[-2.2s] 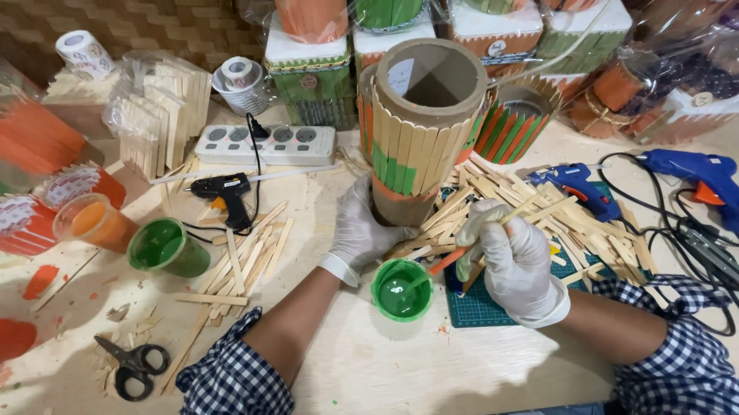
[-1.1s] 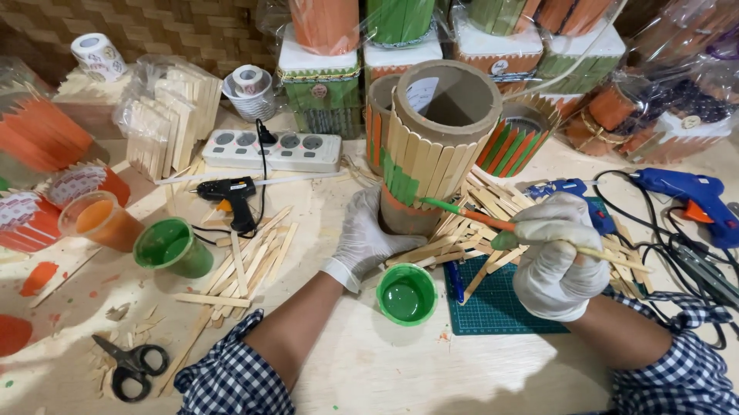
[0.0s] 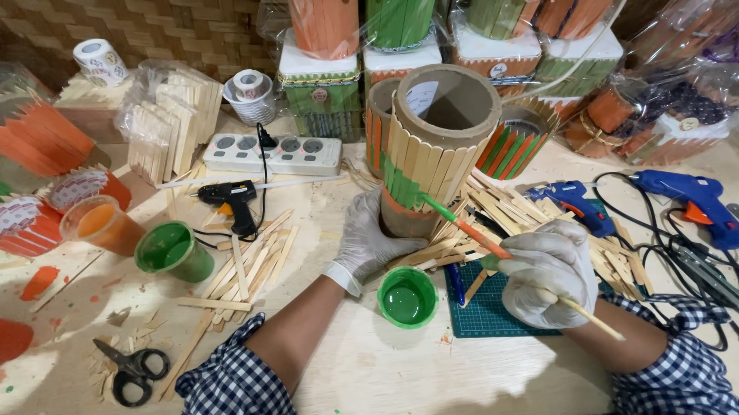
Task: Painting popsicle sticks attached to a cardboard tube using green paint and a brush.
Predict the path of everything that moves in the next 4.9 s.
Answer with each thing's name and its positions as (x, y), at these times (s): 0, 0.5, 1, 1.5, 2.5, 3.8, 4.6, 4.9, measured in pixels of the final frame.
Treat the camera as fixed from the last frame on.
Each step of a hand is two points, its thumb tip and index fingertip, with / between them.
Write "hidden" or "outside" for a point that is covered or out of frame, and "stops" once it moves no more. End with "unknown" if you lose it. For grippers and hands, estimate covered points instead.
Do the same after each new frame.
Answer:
orange-handled paintbrush: (516, 262) (513, 257) (514, 263) (508, 270) (508, 279) (481, 294) (480, 289) (485, 297)
right hand: (546, 307)/(505, 272) (538, 308)/(496, 267) (537, 310)/(494, 270) (532, 312)/(491, 277) (533, 324)/(494, 285) (488, 300)/(480, 294) (481, 310)/(467, 294) (486, 318)/(471, 298)

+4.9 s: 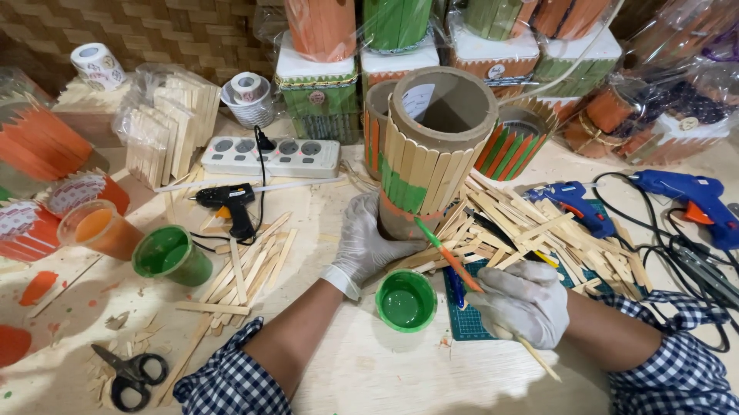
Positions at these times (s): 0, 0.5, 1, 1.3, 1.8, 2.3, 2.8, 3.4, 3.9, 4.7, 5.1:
orange-handled paintbrush: (485, 296) (482, 296) (483, 298) (484, 287) (491, 281) (576, 316) (510, 261) (480, 301) (454, 284) (477, 307) (539, 267)
left hand: (430, 244)/(399, 194) (430, 244)/(394, 190) (432, 244)/(396, 190) (427, 245)/(391, 193) (425, 247)/(398, 199) (430, 250)/(386, 182) (434, 249)/(382, 193) (429, 234)/(410, 186) (432, 236)/(411, 182) (432, 237)/(404, 181) (407, 200)/(409, 177)
right hand: (487, 317)/(472, 297) (486, 319)/(470, 293) (492, 326)/(476, 294) (486, 318)/(469, 285) (487, 302)/(482, 280) (626, 372)/(571, 320) (541, 258)/(527, 256) (488, 307)/(468, 302) (459, 288)/(446, 275) (485, 310)/(457, 309) (579, 247)/(583, 252)

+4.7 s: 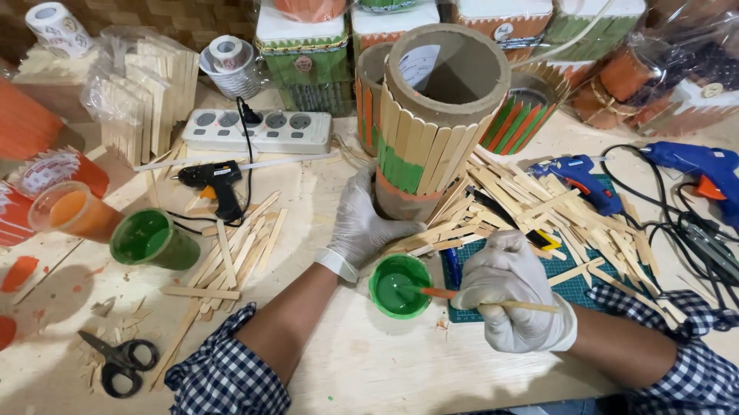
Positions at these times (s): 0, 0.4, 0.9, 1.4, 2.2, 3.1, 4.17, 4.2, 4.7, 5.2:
orange-handled paintbrush: (473, 299) (542, 255) (540, 244) (528, 263) (515, 259) (513, 252) (509, 260) (508, 259) (510, 267) (512, 271)
left hand: (427, 221)/(398, 160) (401, 181)/(404, 154) (432, 222)/(403, 166) (444, 226)/(406, 168) stops
right hand: (483, 302)/(453, 300) (587, 235)/(591, 241) (567, 259)/(542, 246) (541, 299)/(511, 267) (525, 292)/(499, 261) (517, 287)/(496, 255) (514, 298)/(493, 266) (513, 297)/(493, 263) (515, 302)/(493, 267) (524, 308)/(495, 269)

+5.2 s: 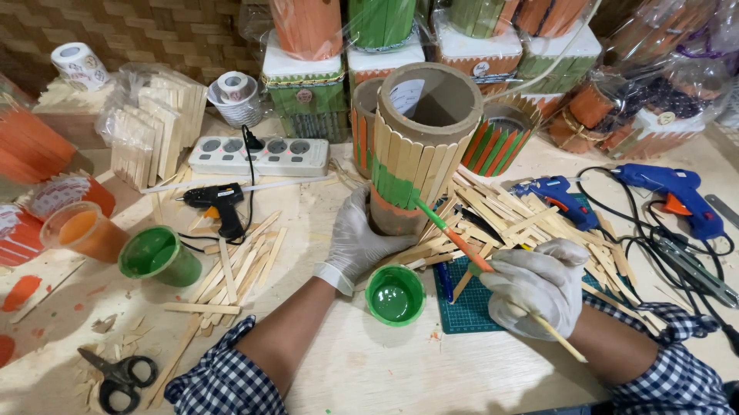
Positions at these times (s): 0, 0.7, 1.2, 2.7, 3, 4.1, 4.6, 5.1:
orange-handled paintbrush: (497, 277) (493, 279) (492, 273) (487, 281) (485, 273) (486, 282) (481, 282) (532, 315)
left hand: (430, 239)/(400, 190) (436, 237)/(401, 186) (434, 238)/(401, 189) (417, 235)/(390, 186) (419, 234)/(393, 182) (418, 234)/(389, 184) (420, 236)/(395, 186) (424, 241)/(384, 193)
right hand: (509, 309)/(482, 276) (500, 302)/(480, 283) (502, 300)/(480, 279) (500, 296)/(482, 290) (494, 291)/(486, 289) (494, 302)/(483, 290) (512, 296)/(513, 289) (614, 338)/(623, 323)

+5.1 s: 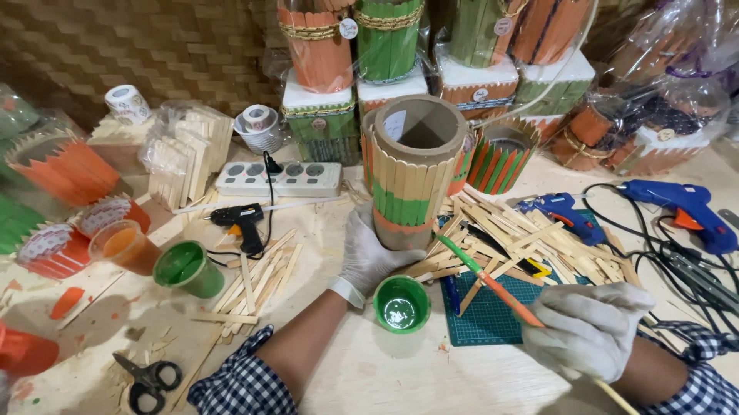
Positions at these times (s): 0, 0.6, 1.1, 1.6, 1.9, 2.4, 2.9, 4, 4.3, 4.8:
cardboard tube holder covered with popsicle sticks: (413, 176) (402, 172) (409, 170) (414, 169) (422, 167) (421, 168) (424, 166) stops
orange-handled paintbrush: (536, 322) (510, 321) (485, 306) (459, 284) (448, 279) (455, 286) (480, 304) (506, 284) (445, 282) (460, 271)
left hand: (428, 249)/(391, 207) (422, 248)/(370, 209) (386, 208)/(392, 187) (423, 245)/(390, 197) (419, 239)/(394, 195) stops
right hand: (617, 343)/(623, 327) (517, 340)/(499, 317) (506, 310)/(484, 304) (461, 284)/(444, 286) (449, 278)/(433, 283) (451, 282)/(438, 295) (486, 310)/(458, 299) (497, 275)/(483, 265) (447, 281)/(434, 281) (460, 271)/(447, 273)

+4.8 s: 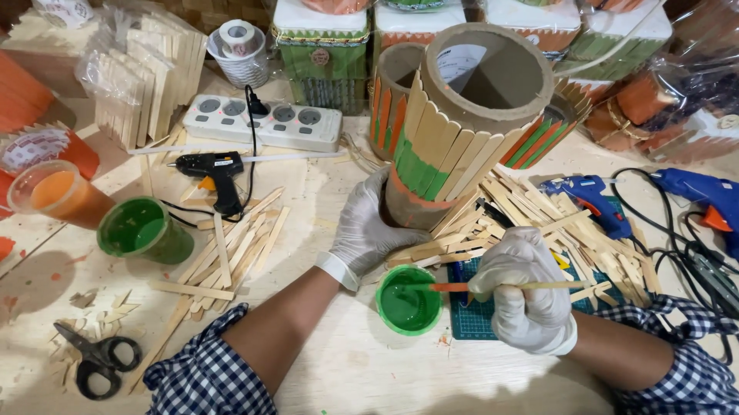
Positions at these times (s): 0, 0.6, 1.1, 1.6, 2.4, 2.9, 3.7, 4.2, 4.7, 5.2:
orange-handled paintbrush: (494, 286) (585, 270) (553, 261) (546, 268) (542, 263) (547, 270) (546, 274) (548, 281) (553, 277) (540, 277)
left hand: (435, 232)/(411, 163) (438, 231)/(416, 165) (437, 224)/(415, 171) (437, 235)/(419, 177) (433, 237)/(414, 180) (433, 236)/(413, 177) (434, 240)/(416, 179) (435, 241)/(415, 174) (437, 232)/(409, 164) (435, 231)/(404, 165)
right hand: (498, 288)/(474, 283) (623, 296)/(574, 269) (584, 287)/(544, 263) (581, 277)/(542, 253) (565, 299)/(523, 263) (569, 308)/(522, 269) (564, 312)/(525, 274) (561, 307)/(519, 269) (576, 306)/(534, 268) (555, 292)/(515, 266)

